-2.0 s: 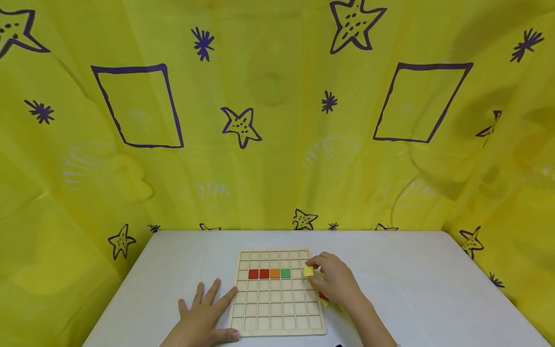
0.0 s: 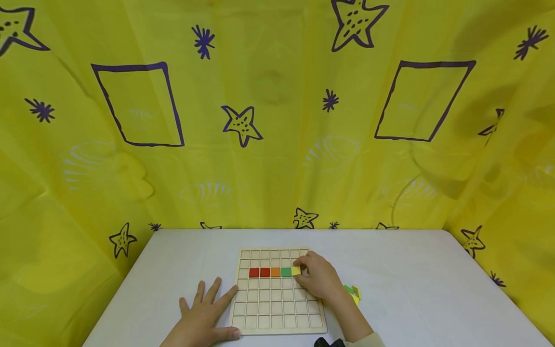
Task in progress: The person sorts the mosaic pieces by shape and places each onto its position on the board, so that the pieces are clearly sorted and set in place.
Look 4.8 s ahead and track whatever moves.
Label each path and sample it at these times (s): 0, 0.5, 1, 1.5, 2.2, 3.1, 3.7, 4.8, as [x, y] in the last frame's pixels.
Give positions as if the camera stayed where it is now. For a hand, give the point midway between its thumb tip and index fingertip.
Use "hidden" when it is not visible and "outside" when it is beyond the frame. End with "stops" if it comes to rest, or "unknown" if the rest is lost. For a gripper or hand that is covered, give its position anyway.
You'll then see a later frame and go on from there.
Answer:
right hand: [299, 273] [299, 273] [305, 269] [316, 269] [333, 268] [347, 265] [355, 268] [351, 295]

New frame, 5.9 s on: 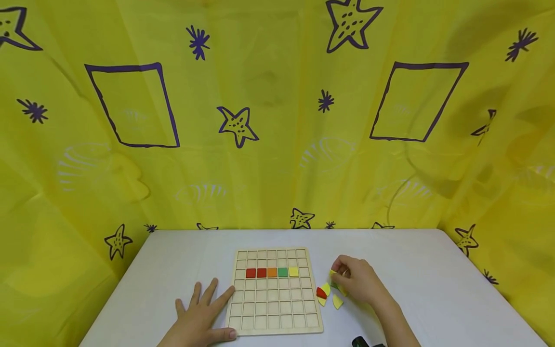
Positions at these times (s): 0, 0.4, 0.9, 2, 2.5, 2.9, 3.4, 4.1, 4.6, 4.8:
yellow quarter-circle tile: [332, 273] [334, 268] [330, 272] [320, 269] [313, 269] [309, 270] [306, 271] [320, 269] [323, 274] [323, 274]
right hand: [336, 275] [334, 270] [334, 275] [322, 272] [315, 272] [311, 273] [308, 273] [321, 273] [327, 281] [332, 289]

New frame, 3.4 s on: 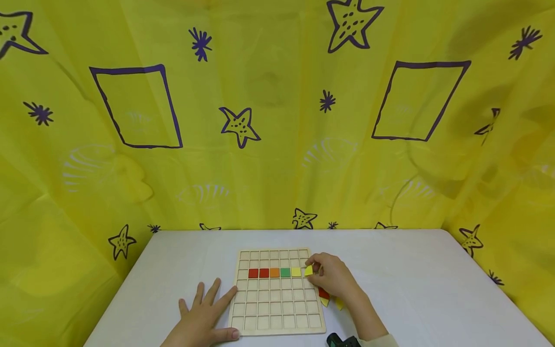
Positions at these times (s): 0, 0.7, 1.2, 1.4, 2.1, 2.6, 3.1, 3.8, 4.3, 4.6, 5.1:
yellow quarter-circle tile: [309, 271] [322, 270] [326, 275] stops
light green square tile: [338, 281] [338, 281] [338, 281] [338, 285] [339, 280] [340, 279] [338, 280] [324, 267] [323, 255] [317, 260] [316, 264]
right hand: [311, 273] [324, 273] [330, 281] [334, 289] [341, 285] [341, 283] [341, 284] [328, 271] [325, 258] [321, 263] [317, 268]

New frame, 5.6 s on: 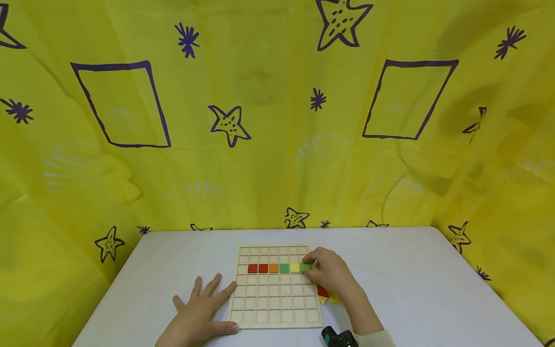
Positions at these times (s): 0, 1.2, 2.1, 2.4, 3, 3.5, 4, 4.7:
right hand: [308, 269] [309, 268] [323, 267] [322, 272] stops

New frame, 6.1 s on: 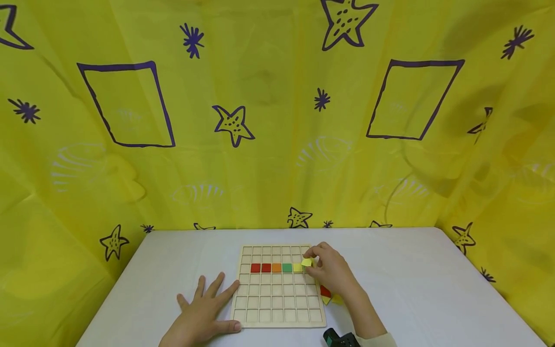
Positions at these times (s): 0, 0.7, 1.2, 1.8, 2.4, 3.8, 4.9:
yellow quarter-circle tile: [306, 262] [290, 267] [281, 269] [272, 270] [265, 272] [254, 278] [254, 280]
right hand: [308, 265] [293, 270] [283, 272] [276, 273] [268, 275] [258, 282] [260, 282]

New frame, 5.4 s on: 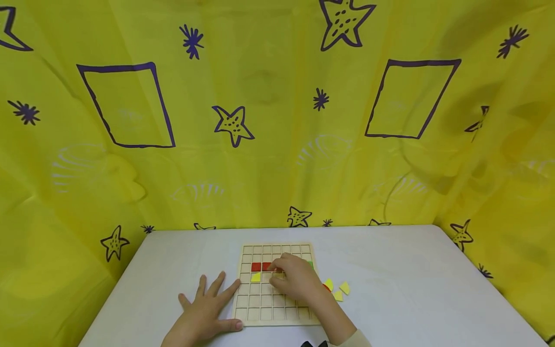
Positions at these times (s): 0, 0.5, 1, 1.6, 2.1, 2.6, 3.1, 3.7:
right hand: [275, 276] [297, 274] [313, 267] [320, 269] [325, 275] [327, 283] [327, 287] [326, 276]

